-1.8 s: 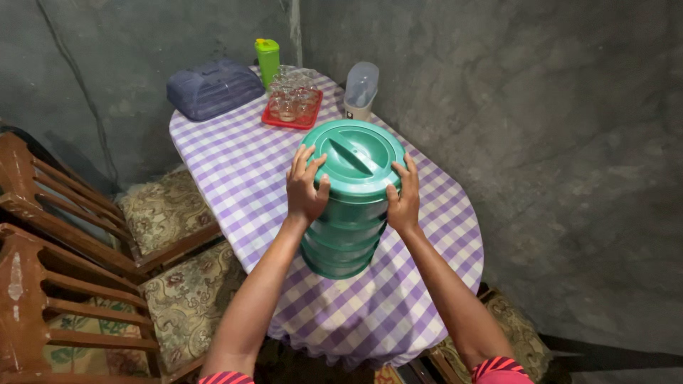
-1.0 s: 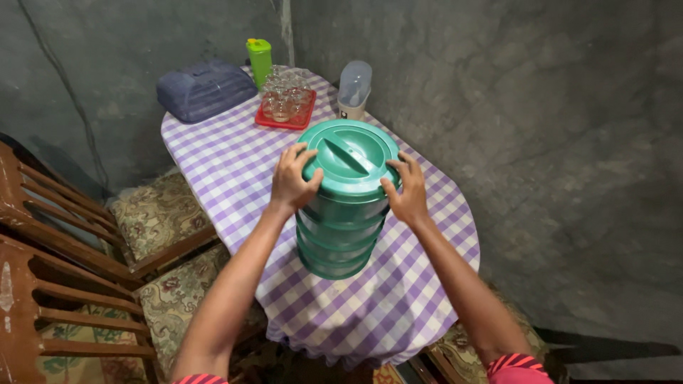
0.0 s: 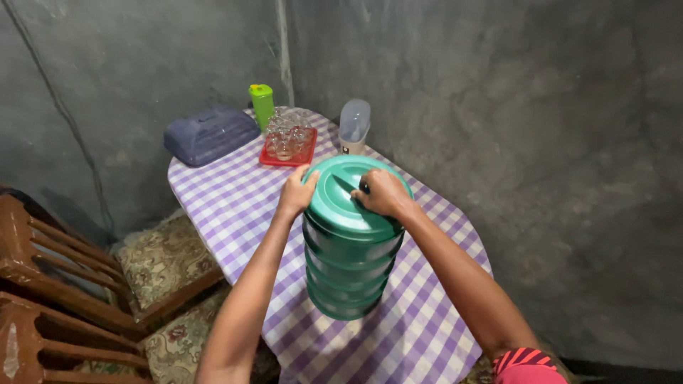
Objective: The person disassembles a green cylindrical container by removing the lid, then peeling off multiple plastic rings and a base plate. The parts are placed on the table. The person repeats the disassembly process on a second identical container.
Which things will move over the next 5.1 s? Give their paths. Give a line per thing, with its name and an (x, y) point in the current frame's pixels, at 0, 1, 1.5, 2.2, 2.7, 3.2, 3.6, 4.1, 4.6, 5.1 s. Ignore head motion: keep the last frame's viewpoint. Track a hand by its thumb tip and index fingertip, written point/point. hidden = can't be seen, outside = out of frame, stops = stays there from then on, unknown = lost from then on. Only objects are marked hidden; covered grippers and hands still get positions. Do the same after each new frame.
round green lid with handle: (355, 194) (233, 195) (284, 200) (343, 176) (292, 178) (255, 264) (276, 300) (282, 303) (273, 294) (271, 293)
tall green tiered container: (349, 259) (337, 248) (345, 247) (400, 229) stops
green plastic ring: hidden (338, 208) (348, 213) (412, 196) stops
left hand: (317, 172)/(308, 163) (244, 213)/(238, 214) (290, 222)/(291, 223) (351, 196)/(350, 202) (272, 192)/(264, 188) (203, 263)/(208, 261) (240, 291)/(237, 303) (245, 311)/(234, 301) (238, 301)/(229, 297) (245, 290)/(229, 276)
right hand: (352, 195)/(362, 189) (376, 201)/(378, 175) (392, 198)/(389, 200) (452, 181)/(450, 187) (393, 164)/(413, 129) (297, 259)/(309, 239) (301, 292)/(303, 289) (310, 293)/(314, 283) (300, 286)/(304, 274) (301, 291)/(298, 281)

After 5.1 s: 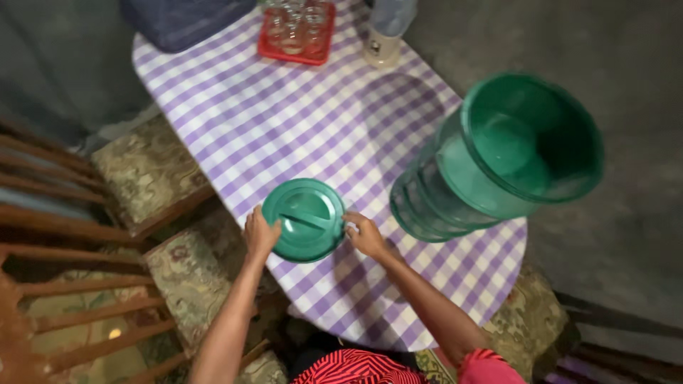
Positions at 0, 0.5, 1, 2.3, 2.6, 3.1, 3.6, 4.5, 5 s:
tall green tiered container: (489, 165) (489, 165) (489, 165) (495, 165) (496, 165) (508, 168) (508, 168) (488, 171) (478, 168)
clear curved plastic strip: (470, 179) (470, 179) (470, 179) (470, 179) (456, 179) (458, 181) (455, 181) (461, 186) (443, 181)
green plastic ring: (533, 139) (533, 139) (533, 139) (527, 129) (522, 126) (528, 129) (528, 129) (518, 131) (514, 136)
left hand: (279, 221)/(258, 204) (426, 150)/(422, 129) (442, 148)/(445, 137) (516, 208)/(519, 198) (551, 209)/(550, 198) (580, 193)/(580, 178) (543, 206)/(539, 200) (449, 165)/(454, 159) (446, 167)/(453, 154)
right hand: (347, 228)/(343, 216) (496, 191)/(499, 182) (512, 189)/(509, 183) (611, 145)/(596, 127) (608, 145)/(602, 120) (612, 144)/(606, 117) (598, 147)/(603, 119) (593, 164)/(596, 129) (486, 186)/(493, 161)

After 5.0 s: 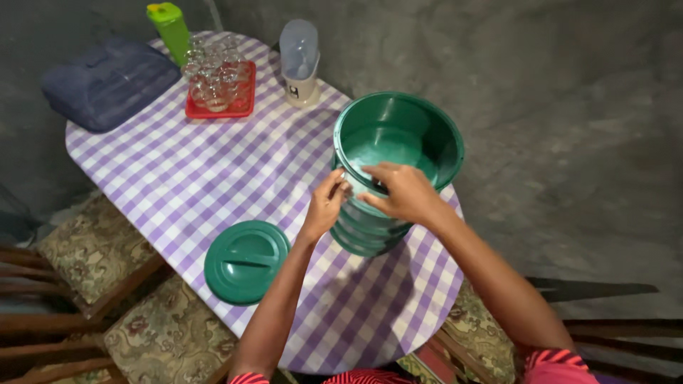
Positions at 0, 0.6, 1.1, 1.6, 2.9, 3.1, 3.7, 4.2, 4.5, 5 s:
clear curved plastic strip: (365, 198) (357, 197) (346, 193) (349, 207) (306, 204) (255, 184) (216, 219) (201, 208) (200, 214) (212, 212)
left hand: (345, 185)/(349, 173) (334, 182)/(337, 174) (308, 157)/(311, 152) (324, 170)/(304, 173) (280, 159)/(288, 134) (249, 163)/(281, 142) (202, 216)/(244, 202) (179, 243)/(184, 229) (176, 248)/(175, 240) (198, 252)/(189, 233)
right hand: (365, 193)/(366, 170) (355, 190)/(361, 178) (358, 193)/(362, 180) (356, 196)/(359, 183) (355, 196)/(357, 178) (348, 188)/(351, 170) (281, 194)/(294, 193) (253, 205)/(264, 200) (251, 219)/(253, 212) (265, 214)/(262, 210)

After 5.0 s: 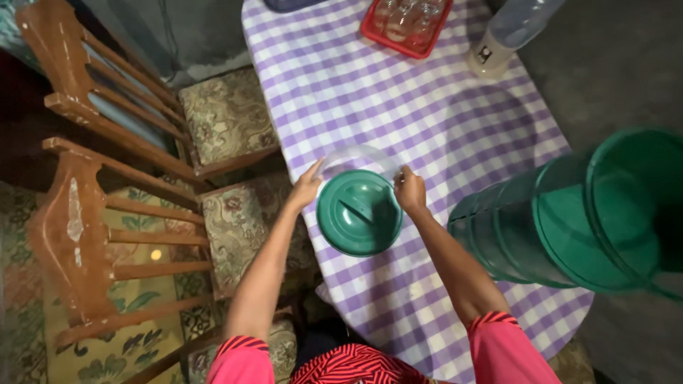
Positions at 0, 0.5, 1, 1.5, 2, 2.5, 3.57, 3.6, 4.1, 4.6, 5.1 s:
clear curved plastic strip: (359, 154) (357, 168) (362, 178) (364, 179) (378, 183) stops
green plastic ring: (646, 213) (646, 213) (646, 213) (646, 213) (646, 213) (646, 213) (640, 208) (639, 210) (634, 205) (625, 207) (624, 203)
left hand: (321, 180)/(322, 158) (321, 198)/(323, 180) (324, 208)/(326, 188) (324, 208)/(325, 189) (339, 183)/(324, 160) (476, 183)/(477, 145) (529, 213)/(540, 170) (529, 215)/(541, 172) (535, 205)/(546, 158) (564, 204)/(557, 159) (564, 206)/(564, 166)
right hand: (399, 178)/(398, 174) (400, 188)/(399, 186) (402, 193)/(401, 192) (400, 193)/(402, 186) (411, 199)/(432, 169) (484, 208)/(491, 194) (581, 234)/(588, 220) (581, 237)/(587, 223) (575, 226)/(583, 211) (552, 209)/(573, 180) (549, 215)/(564, 185)

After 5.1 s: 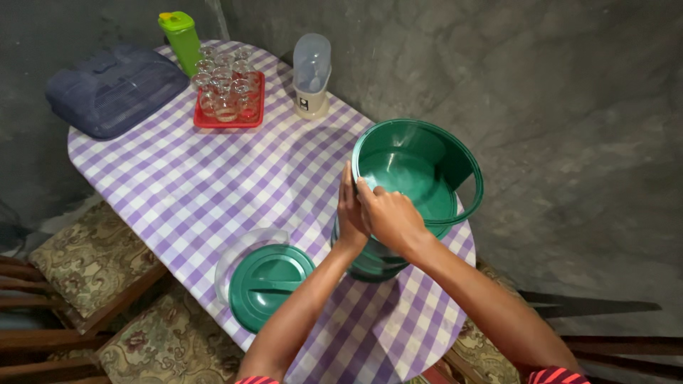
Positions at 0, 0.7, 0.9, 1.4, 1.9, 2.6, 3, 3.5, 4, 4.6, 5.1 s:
tall green tiered container: (399, 203) (399, 203) (399, 203) (411, 216) (405, 221) (402, 220) (402, 219) (401, 219) (403, 218) (396, 228) (405, 233)
green plastic ring: (417, 172) (418, 171) (419, 172) (432, 179) (425, 186) (425, 180) (427, 178) (424, 177) (426, 179) (420, 182) (431, 194)
left hand: (377, 195)/(357, 169) (371, 192)/(354, 172) (368, 200)/(352, 177) (390, 240)/(347, 198) (395, 239)/(353, 190) (387, 219)/(347, 168) (392, 225)/(347, 170) (403, 236)/(351, 172) (409, 236)/(359, 179) (380, 242)/(337, 183) (400, 250)/(356, 184)
right hand: (365, 208)/(362, 182) (354, 185)/(366, 167) (355, 184)/(363, 175) (408, 234)/(399, 211) (379, 229)/(376, 204) (367, 222)/(382, 207) (370, 217)/(382, 210) (372, 209)/(385, 212) (366, 207)/(384, 199) (396, 244)/(388, 221) (385, 246)/(384, 219)

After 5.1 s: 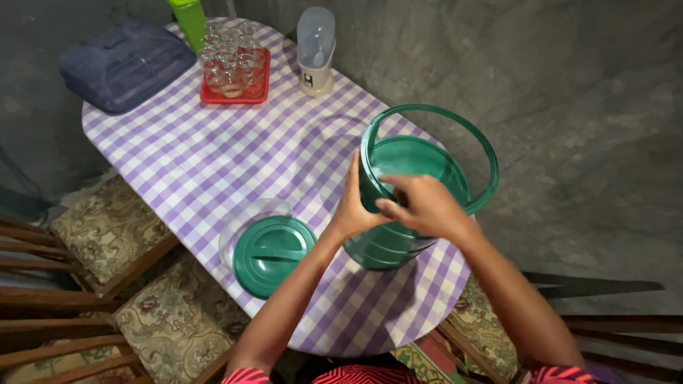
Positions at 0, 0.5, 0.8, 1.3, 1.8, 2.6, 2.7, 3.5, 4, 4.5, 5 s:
green plastic ring: (429, 161) (435, 156) (435, 155) (430, 154) (423, 154) (427, 160) (428, 160) (437, 166) (435, 132) (309, 136) (203, 173)
left hand: (397, 215)/(354, 150) (395, 210)/(351, 147) (394, 210)/(350, 148) (401, 212)/(353, 151) (388, 216)/(350, 159) (394, 214)/(368, 167) (393, 214)/(368, 170) (393, 220)/(360, 166) (366, 209)/(344, 159) (250, 191)/(250, 173) (168, 226)/(169, 215)
right hand: (380, 208)/(380, 183) (370, 194)/(386, 187) (369, 191)/(385, 187) (370, 189)/(384, 186) (361, 182)/(371, 175) (397, 217)/(390, 193) (380, 209)/(378, 181) (381, 200)/(390, 188) (385, 196)/(381, 176) (308, 233)/(292, 213) (284, 232)/(288, 216)

